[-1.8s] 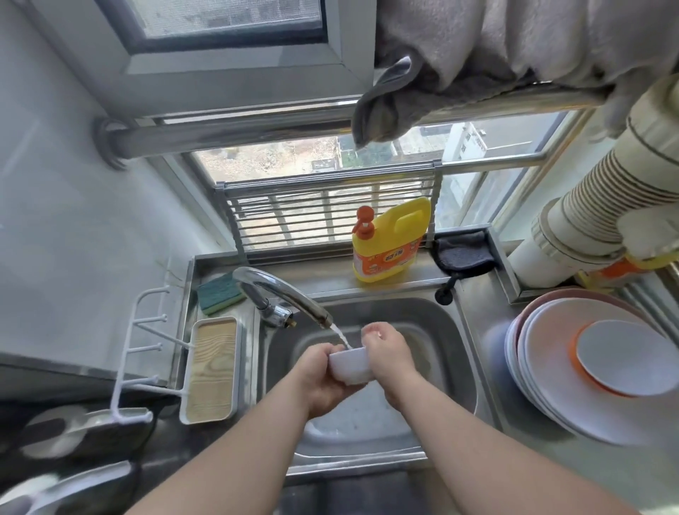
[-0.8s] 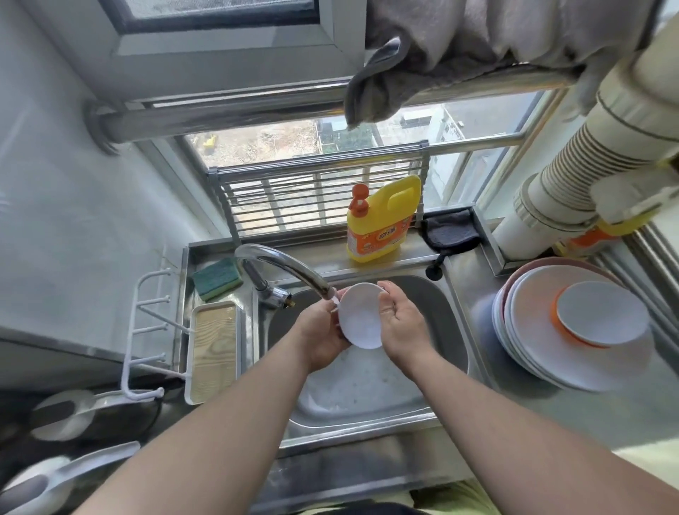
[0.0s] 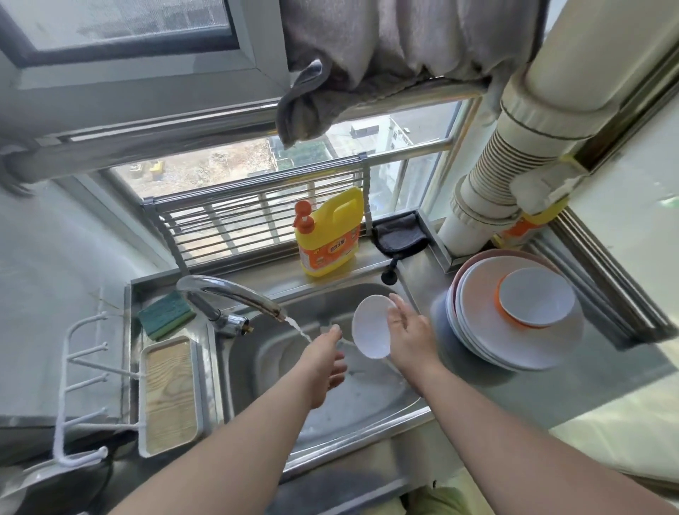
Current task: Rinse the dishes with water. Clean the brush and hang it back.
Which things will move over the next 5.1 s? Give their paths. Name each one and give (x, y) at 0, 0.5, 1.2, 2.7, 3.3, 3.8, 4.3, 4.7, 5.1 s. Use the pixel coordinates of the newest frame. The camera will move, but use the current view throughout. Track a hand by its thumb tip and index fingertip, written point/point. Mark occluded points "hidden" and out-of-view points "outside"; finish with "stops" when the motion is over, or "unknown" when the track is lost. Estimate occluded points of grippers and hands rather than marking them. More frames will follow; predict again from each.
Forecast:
small white bowl: (375, 326) (523, 269) (535, 293) stops
white dish brush: (331, 328) (331, 328) (331, 328) (293, 325) (308, 340) (336, 345) (332, 347) (315, 342) (298, 331)
left hand: (336, 326)/(345, 338) (505, 271)/(505, 260) (344, 348)/(347, 342) (279, 357)/(288, 355) (285, 349)/(295, 347) (305, 349)/(318, 348) (293, 344)/(304, 343) (275, 347)/(287, 345) (254, 346)/(264, 339)
right hand: (392, 305)/(388, 296) (567, 253)/(561, 275) (389, 330)/(378, 321) (304, 323)/(299, 333) (313, 331)/(325, 348) (356, 344)/(366, 364) (351, 355)/(361, 373) (328, 346)/(333, 346) (320, 335)/(325, 330)

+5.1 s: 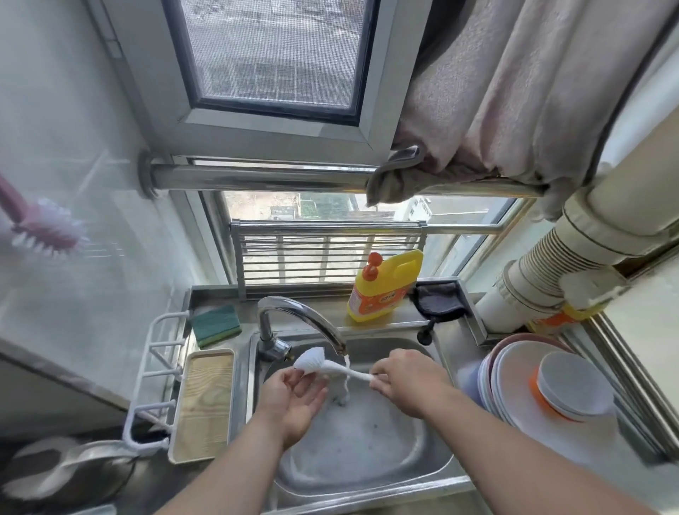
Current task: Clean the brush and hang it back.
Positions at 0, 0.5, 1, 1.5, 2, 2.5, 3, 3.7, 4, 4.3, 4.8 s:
white dish brush: (342, 370) (384, 384) (371, 385) (334, 381) (337, 372) (403, 368) (395, 383) (334, 369) (330, 364) (357, 376) (361, 386)
left hand: (301, 374)/(313, 370) (330, 368)/(350, 372) (319, 385)/(334, 388) (302, 394)/(308, 401) (301, 383)/(306, 386) (347, 338)/(354, 340) (339, 354)/(344, 368) (317, 385)/(324, 380) (320, 373)/(323, 373) (306, 348)/(313, 354) (292, 340)/(304, 349)
right hand: (370, 378)/(371, 374) (414, 403)/(416, 396) (411, 389)/(406, 394) (347, 369)/(353, 363) (356, 363)/(352, 359) (423, 376)/(451, 399) (420, 383)/(424, 421) (340, 372)/(338, 373) (329, 365)/(338, 372) (367, 376)/(372, 391) (373, 388)/(370, 400)

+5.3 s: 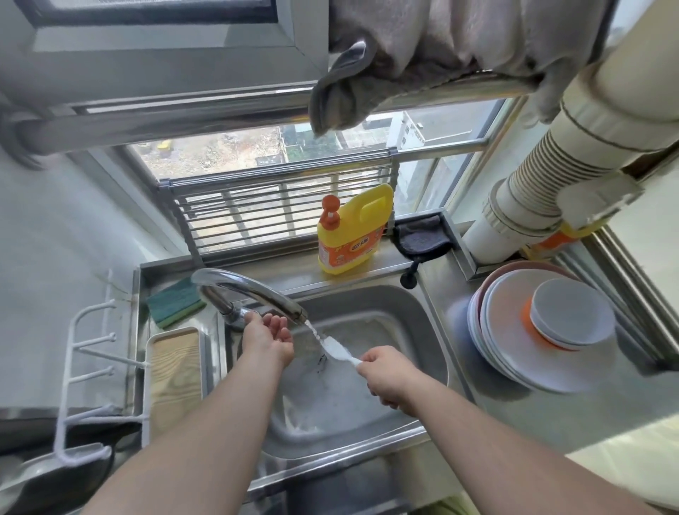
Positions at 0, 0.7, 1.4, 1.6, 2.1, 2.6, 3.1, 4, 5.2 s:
small white bowl: (572, 312) (572, 312) (572, 312) (572, 312) (572, 312) (572, 312) (572, 312) (572, 312) (545, 314)
white dish brush: (353, 360) (371, 356) (369, 331) (364, 336) (297, 245) outside outside outside hidden
left hand: (251, 308)/(269, 316) (376, 369)/(395, 361) (372, 327)/(379, 323) (369, 327)/(375, 323) (295, 220)/(316, 233) outside outside (320, 394)/(327, 379) (502, 320)/(477, 288)
right hand: (367, 366)/(362, 375) (384, 361)/(379, 352) (451, 331)/(438, 337) (432, 356)/(403, 320) (362, 293)/(348, 270) outside outside (383, 338)/(387, 337) (598, 336)/(604, 316)

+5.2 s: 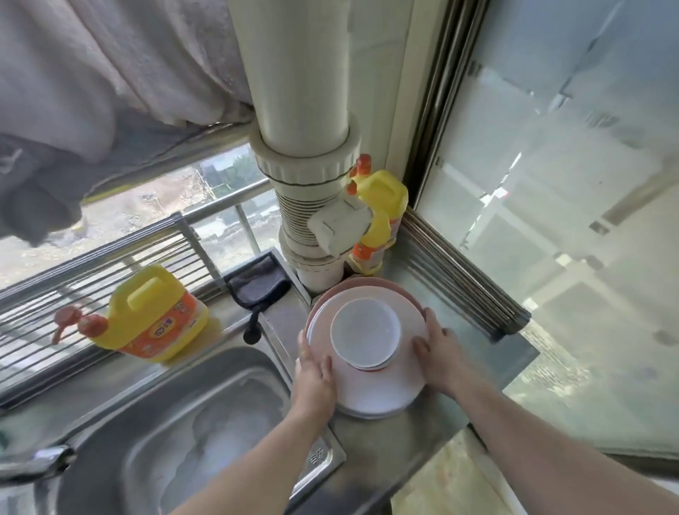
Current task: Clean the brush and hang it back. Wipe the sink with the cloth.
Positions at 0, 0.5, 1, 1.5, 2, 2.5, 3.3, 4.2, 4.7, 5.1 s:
small white bowl: (365, 332) (370, 323) (430, 295) (431, 302) stops
stack of plates and bowls: (366, 350) (373, 343) (423, 318) (429, 302) stops
dark gray and red cloth: (259, 285) (259, 285) (259, 285) (259, 285) (274, 299) (198, 400) (207, 431) (271, 308) (348, 427) (385, 407)
left hand: (326, 354)/(301, 328) (331, 327)/(319, 307) (374, 306)/(356, 285) (271, 350)/(277, 340) (195, 471)/(200, 454) (187, 404)/(198, 396) (182, 409)/(192, 372) (243, 408)/(244, 393) (307, 433)/(312, 420) (391, 469)/(383, 425)
right hand: (417, 337)/(421, 312) (428, 321)/(432, 299) (482, 294)/(476, 290) (301, 317)/(290, 319) (276, 322)/(276, 316) (169, 390)/(186, 399) (186, 339)/(150, 379) (248, 330)/(251, 299) (338, 484)/(337, 424) (393, 429)/(392, 393)

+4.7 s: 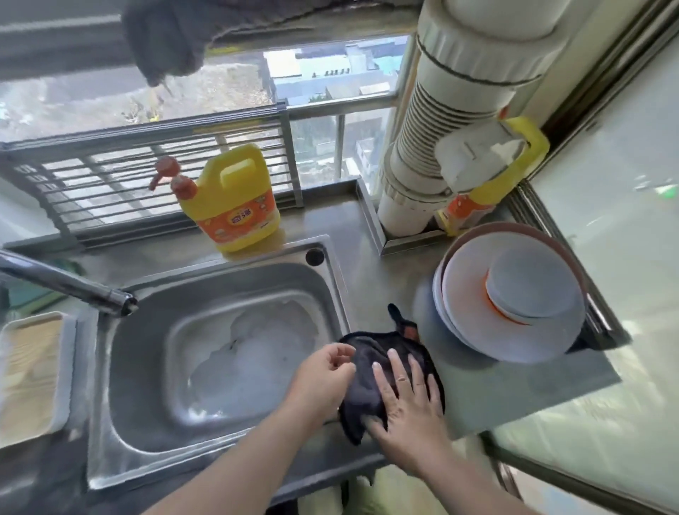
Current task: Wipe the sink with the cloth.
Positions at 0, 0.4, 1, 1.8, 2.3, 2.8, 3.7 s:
dark gray and red cloth: (388, 377) (432, 374) (241, 494) (284, 447) (250, 456) (319, 422) (310, 244)
left hand: (351, 366)/(359, 356) (427, 432)/(426, 389) (203, 511)/(217, 499) (278, 490)/(274, 433) (160, 438)/(162, 427) (155, 446)/(147, 454) unknown
right hand: (363, 424)/(376, 370) (432, 396)/(439, 363) (237, 513)/(249, 467) (295, 456)/(307, 420) (235, 469)/(233, 450) (317, 421)/(322, 400) (299, 220)/(311, 227)

